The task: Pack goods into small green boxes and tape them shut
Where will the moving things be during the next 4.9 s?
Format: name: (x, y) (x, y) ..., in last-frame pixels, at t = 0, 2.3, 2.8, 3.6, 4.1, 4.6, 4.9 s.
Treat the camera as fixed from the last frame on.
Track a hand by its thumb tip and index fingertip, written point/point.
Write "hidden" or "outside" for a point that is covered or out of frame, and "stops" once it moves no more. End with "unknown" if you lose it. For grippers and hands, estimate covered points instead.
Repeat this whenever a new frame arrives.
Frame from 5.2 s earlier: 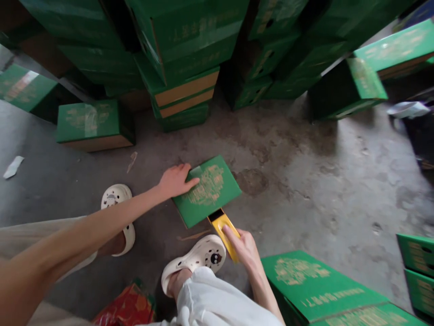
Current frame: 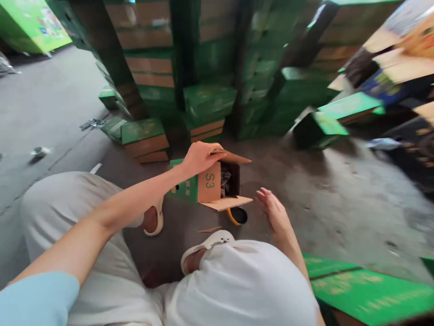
small green cardboard box: (209, 181) (199, 186) (199, 190) (200, 189) stops
right hand: (265, 190)/(258, 188) (206, 194)/(206, 186) (199, 195)/(197, 188) (202, 186)/(203, 181) (201, 175)/(202, 167) (200, 192)/(197, 183) (201, 193)/(197, 183)

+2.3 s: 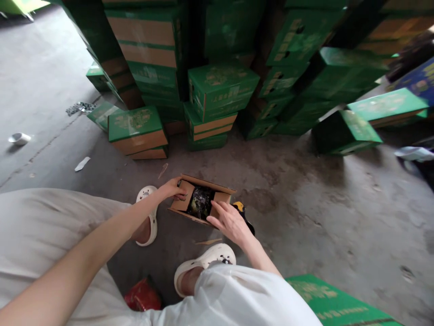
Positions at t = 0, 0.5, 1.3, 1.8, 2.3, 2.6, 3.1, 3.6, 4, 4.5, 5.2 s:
right hand: (209, 213)/(210, 201) (201, 210)/(198, 200) (204, 198)/(206, 192) (204, 188)/(206, 176) (202, 207)/(199, 195) (202, 208)/(199, 195) (212, 208)/(226, 192) (216, 210)/(222, 195) (220, 208)/(231, 195) (222, 207)/(229, 194) (224, 206)/(225, 195)

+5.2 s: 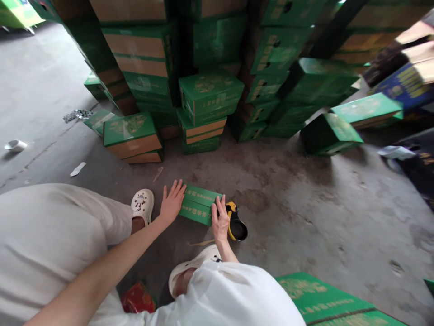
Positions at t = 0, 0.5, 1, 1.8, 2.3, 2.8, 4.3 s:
yellow and black tape dispenser: (235, 223) (234, 217) (242, 209) (197, 197) (196, 197) (199, 201) hidden
small green cardboard box: (198, 205) (199, 202) (199, 202) (192, 207) (191, 206) (187, 204) (191, 199)
left hand: (182, 195)/(185, 184) (187, 197)/(188, 185) (188, 197)/(187, 185) (175, 187)/(180, 182) (182, 188)/(180, 190) (157, 181)/(157, 183) (175, 183)/(175, 183)
right hand: (214, 205)/(216, 195) (227, 216)/(236, 217) (241, 210)/(244, 218) (196, 196)/(203, 201) (195, 196)/(200, 202) (197, 201)/(207, 207) unknown

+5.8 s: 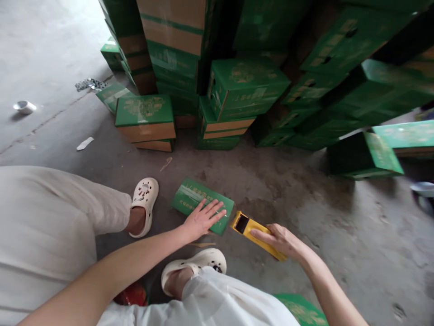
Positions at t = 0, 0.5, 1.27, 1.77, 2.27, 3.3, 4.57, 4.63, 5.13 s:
yellow and black tape dispenser: (255, 233) (242, 230) (252, 227) (218, 224) (233, 232) (224, 223) (205, 201) (204, 198) (214, 213)
small green cardboard box: (202, 206) (201, 207) (201, 202) (196, 199) (196, 199) (198, 197) (193, 192) (194, 191) (193, 185)
left hand: (212, 235)/(226, 213) (212, 234)/(225, 213) (208, 218)/(201, 184) (204, 199)/(204, 206) (183, 171)/(182, 174) (207, 187)/(200, 173) (189, 172)/(189, 167) (187, 177)/(188, 170) (186, 190)/(185, 167)
right hand: (252, 234)/(267, 243) (239, 226)/(248, 231) (254, 222)/(250, 233) (220, 223)/(223, 232) (234, 234)/(239, 244) (224, 222)/(231, 233) (205, 201)/(209, 209) (203, 199)/(207, 207) (213, 208)/(218, 220)

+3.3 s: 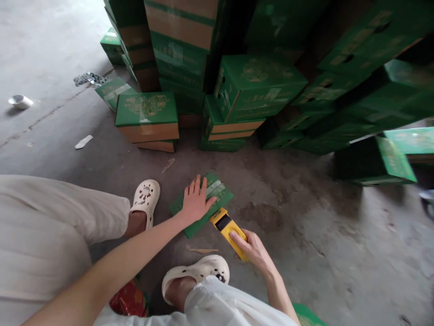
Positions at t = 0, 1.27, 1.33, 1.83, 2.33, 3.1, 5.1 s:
yellow and black tape dispenser: (230, 232) (214, 211) (213, 207) (222, 221) (233, 239) (228, 231) hidden
small green cardboard box: (203, 204) (196, 198) (197, 197) (196, 190) (195, 190) (194, 203) (194, 200)
left hand: (213, 193)/(205, 176) (193, 176)/(193, 169) (191, 182)/(193, 172) (190, 194)/(189, 169) (188, 193)/(187, 167) (191, 183)/(190, 186) (198, 179)/(190, 185)
right hand: (230, 232)/(237, 243) (211, 209)/(214, 216) (209, 206)/(212, 214) (218, 216)/(223, 227) (232, 237)/(237, 248) (225, 227)/(234, 241) unknown

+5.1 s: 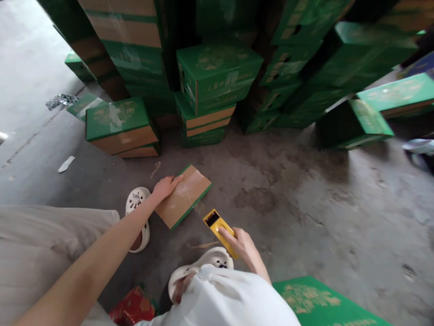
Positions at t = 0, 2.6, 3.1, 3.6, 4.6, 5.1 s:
small green cardboard box: (182, 197) (104, 100) stops
small green cardboard box: hidden hidden hidden (189, 150) (190, 214) (194, 208)
left hand: (182, 175)/(177, 183) (211, 242)/(221, 228) (195, 179)/(201, 178) (161, 149)/(163, 155) (172, 208)/(174, 195) (175, 211)/(176, 194)

